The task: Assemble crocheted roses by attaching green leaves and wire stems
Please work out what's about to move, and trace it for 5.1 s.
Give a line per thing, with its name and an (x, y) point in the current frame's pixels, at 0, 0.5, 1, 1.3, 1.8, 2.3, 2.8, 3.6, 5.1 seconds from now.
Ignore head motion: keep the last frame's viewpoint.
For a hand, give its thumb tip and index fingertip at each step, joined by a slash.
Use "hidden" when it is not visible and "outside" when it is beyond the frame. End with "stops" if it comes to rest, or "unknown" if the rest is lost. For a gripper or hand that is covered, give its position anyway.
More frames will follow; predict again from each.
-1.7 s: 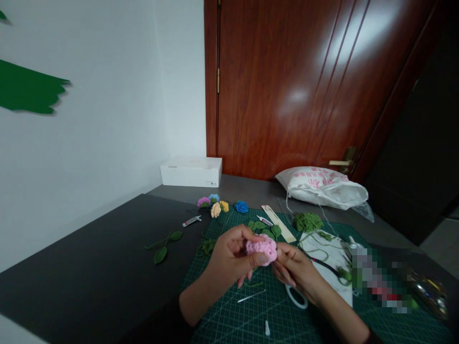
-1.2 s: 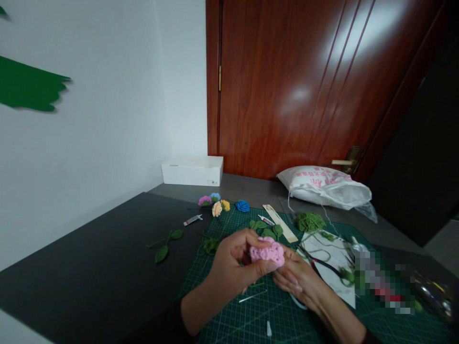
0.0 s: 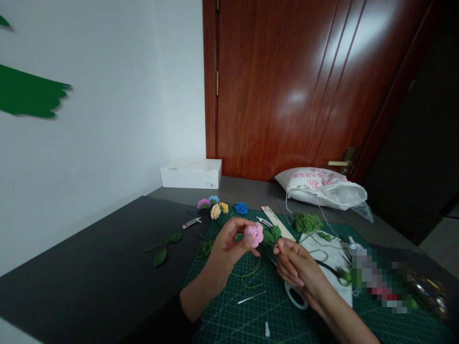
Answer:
pink crocheted rose: (253, 234) (253, 240) (255, 247) (253, 245) (250, 242) (240, 228) (240, 227) (239, 227) (283, 179)
thin dark green wire stem: (271, 244) (269, 249) (270, 260) (268, 255) (266, 249) (256, 251) (256, 250) (259, 242) (323, 179)
left hand: (257, 240)/(254, 228) (256, 242)/(255, 236) (258, 248)/(257, 244) (255, 247)/(253, 242) (249, 244)/(249, 238) (237, 231)/(239, 226) (236, 229)/(239, 226) (237, 231)/(238, 225) (285, 181)/(288, 164)
right hand: (278, 241)/(276, 254) (276, 254)/(274, 255) (268, 262)/(270, 271) (267, 276)/(257, 276) (272, 247)/(272, 258) (266, 256)/(261, 266) (265, 258)/(264, 277) (265, 250)/(265, 266) (321, 177)/(312, 181)

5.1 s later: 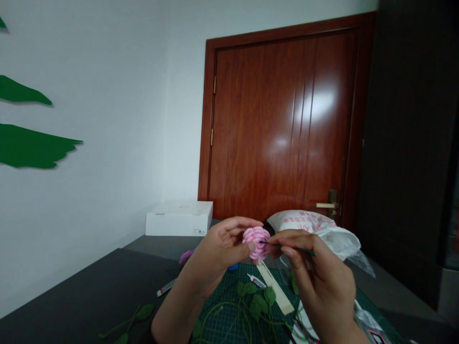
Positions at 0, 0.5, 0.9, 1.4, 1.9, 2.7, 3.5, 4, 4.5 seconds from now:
pink crocheted rose: (257, 243) (252, 236) (256, 239) (258, 239) (260, 241) (260, 239) (256, 238) (236, 219) (238, 220)
thin dark green wire stem: (287, 247) (302, 253) (296, 251) (296, 254) (296, 259) (297, 261) (264, 247) (258, 236) (252, 244)
left hand: (258, 246)/(262, 226) (254, 240)/(257, 222) (258, 241)/(260, 223) (259, 240)/(261, 224) (262, 241)/(263, 227) (261, 239)/(262, 226) (260, 238)/(259, 224) (235, 226)/(236, 211) (229, 228)/(240, 217)
right hand: (285, 245)/(278, 248) (299, 251)/(292, 255) (297, 252)/(290, 254) (294, 257)/(290, 255) (295, 257)/(282, 262) (293, 259)/(282, 260) (277, 258)/(268, 256) (264, 245)/(260, 252) (256, 245)/(248, 261)

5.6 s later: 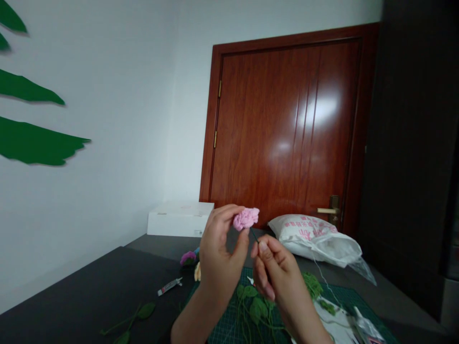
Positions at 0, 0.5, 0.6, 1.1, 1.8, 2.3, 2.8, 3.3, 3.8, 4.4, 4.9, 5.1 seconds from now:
pink crocheted rose: (246, 219) (249, 225) (249, 227) (263, 242) (266, 249) (267, 252) (269, 253) (268, 260) (275, 273) (275, 278) stops
left hand: (245, 229)/(245, 212) (248, 225)/(248, 215) (253, 231)/(250, 217) (270, 252)/(266, 237) (275, 261)/(270, 244) (279, 265)/(275, 249) (279, 271)/(274, 251) (267, 261)/(271, 250) (272, 267)/(276, 255) (272, 271)/(276, 260) (275, 270)/(278, 260) (276, 272)/(280, 261)
right hand: (259, 242)/(255, 257) (264, 240)/(260, 247) (264, 240)/(263, 245) (265, 244)/(266, 252) (272, 247)/(275, 255) (268, 253)/(274, 262) (271, 253)/(273, 260) (274, 249)/(275, 261) (274, 251)/(277, 257) (273, 254)/(275, 265) (276, 251)/(278, 260) (284, 249)/(282, 259)

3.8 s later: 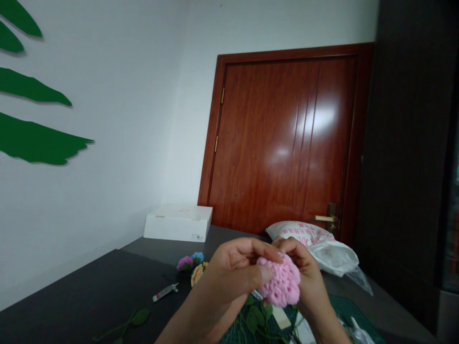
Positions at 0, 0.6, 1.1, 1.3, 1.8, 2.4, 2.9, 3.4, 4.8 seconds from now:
pink crocheted rose: (280, 280) (281, 284) (281, 284) (281, 284) (278, 274) (243, 230) (257, 246) (263, 251) (265, 259)
thin dark green wire stem: hidden hidden hidden hidden hidden (262, 250) (269, 254) hidden (266, 258)
left hand: (277, 273)/(280, 263) (277, 277)/(281, 267) (280, 277)/(283, 267) (282, 279)/(284, 268) (279, 268)/(280, 258) (241, 223)/(240, 230) (258, 244)/(266, 244) (263, 252)/(267, 248) (265, 250)/(258, 260)
right hand: (276, 258)/(279, 264) (275, 262)/(277, 272) (279, 259)/(280, 267) (287, 257)/(285, 267) (274, 261)/(277, 271) (263, 254)/(266, 261) (270, 256)/(268, 255) (262, 261)/(262, 240) (263, 270)/(264, 247)

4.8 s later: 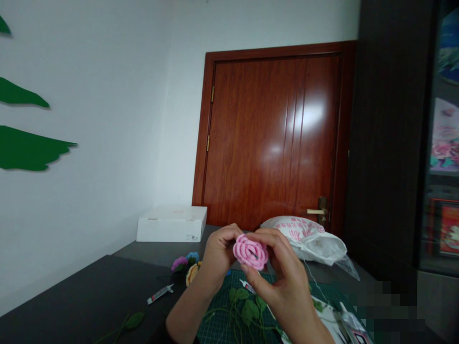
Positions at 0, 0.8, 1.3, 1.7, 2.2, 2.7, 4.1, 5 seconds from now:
pink crocheted rose: (250, 252) (250, 254) (250, 253) (250, 255) (251, 241) (264, 248) (251, 233) (236, 229)
thin dark green wire stem: (252, 252) (252, 254) (252, 253) (252, 254) hidden hidden (251, 251) (241, 252)
left hand: (251, 244)/(245, 254) (253, 241)/(245, 255) (252, 241)/(244, 254) (251, 240)/(244, 253) (253, 243)/(249, 250) (260, 251)/(250, 258) (261, 265)/(263, 247) (248, 242)/(251, 243)
right hand: (248, 263)/(248, 241) (247, 265)/(248, 243) (247, 267)/(249, 242) (247, 268)/(249, 243) (246, 266)/(261, 218) (256, 257)/(250, 246) (253, 242)/(255, 251) (240, 250)/(239, 257)

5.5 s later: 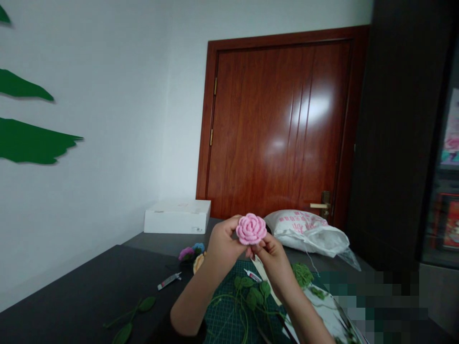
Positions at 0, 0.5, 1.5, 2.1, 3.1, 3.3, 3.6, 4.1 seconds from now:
pink crocheted rose: (251, 229) (234, 215) (230, 208) (229, 208) (231, 212) (229, 211) (215, 204) (205, 201)
thin dark green wire stem: (246, 241) (243, 241) (222, 233) (219, 238) (223, 241) (222, 241) (210, 234) (200, 232)
left hand: (259, 240)/(260, 236) (247, 223)/(243, 223) (230, 220)/(232, 221) (230, 219)/(231, 220) (231, 222)/(232, 222) (229, 221)/(230, 220) (217, 215)/(217, 213) (206, 211)/(208, 210)
right hand: (249, 239)/(246, 242) (246, 248)/(244, 256) (241, 299)/(241, 291) (258, 247)/(263, 250) (269, 280)/(267, 275) (255, 275)/(256, 270) (242, 278)/(242, 272) (222, 251)/(223, 246)

